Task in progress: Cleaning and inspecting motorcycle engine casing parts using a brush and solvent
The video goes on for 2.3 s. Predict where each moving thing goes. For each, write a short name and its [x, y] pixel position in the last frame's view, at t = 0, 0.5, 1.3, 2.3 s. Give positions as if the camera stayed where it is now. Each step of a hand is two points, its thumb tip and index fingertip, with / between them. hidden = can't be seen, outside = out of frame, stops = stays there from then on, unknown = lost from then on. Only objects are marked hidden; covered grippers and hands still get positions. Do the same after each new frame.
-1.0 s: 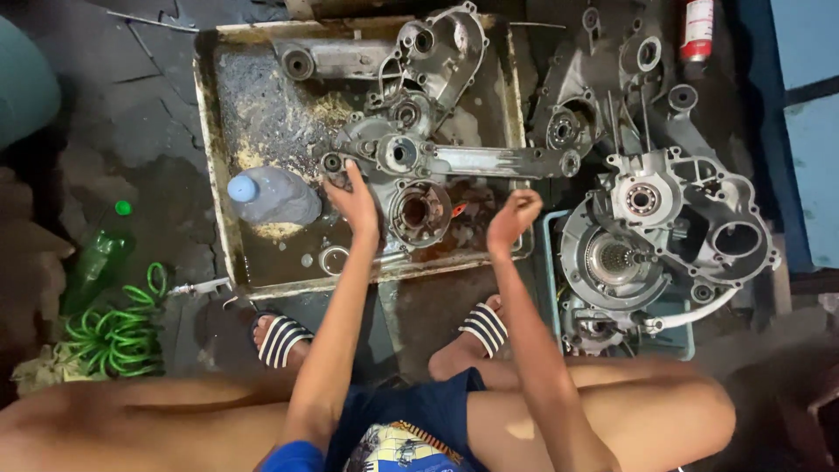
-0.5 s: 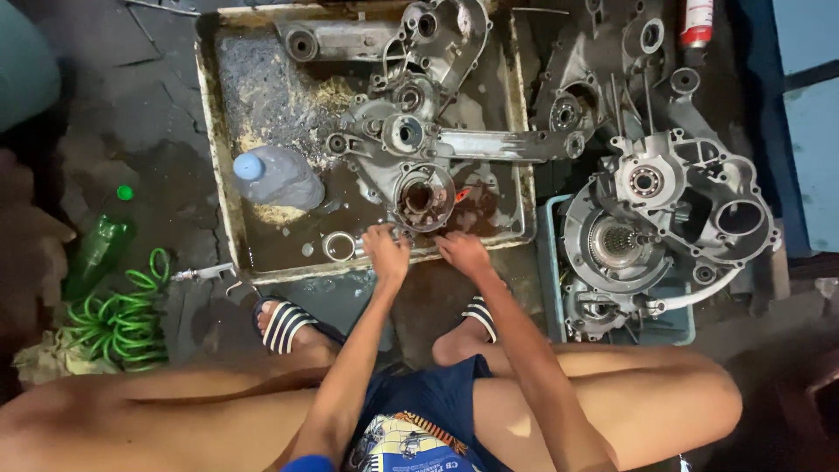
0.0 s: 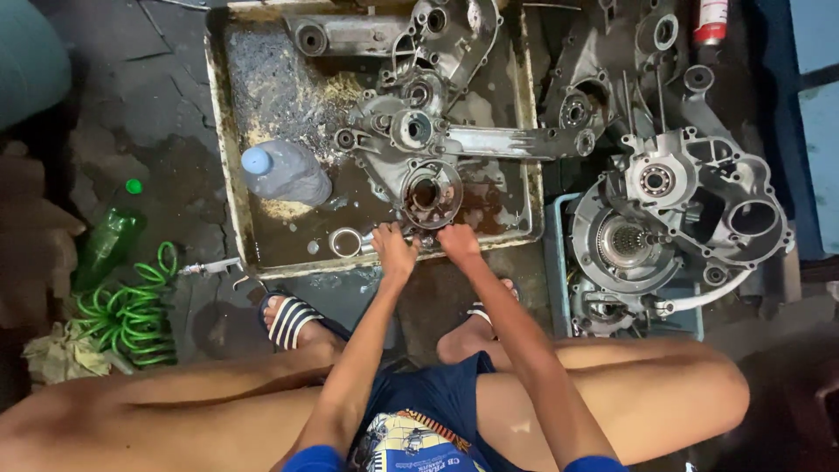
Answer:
metal ring: [345, 241] [345, 241] [345, 241] [328, 242]
left hand: [415, 241]/[399, 229] [412, 242]/[400, 231] [418, 250]/[410, 244] [397, 239]/[391, 242]
right hand: [446, 236]/[448, 242] [446, 237]/[447, 243] [440, 241]/[441, 246] [407, 237]/[407, 232]

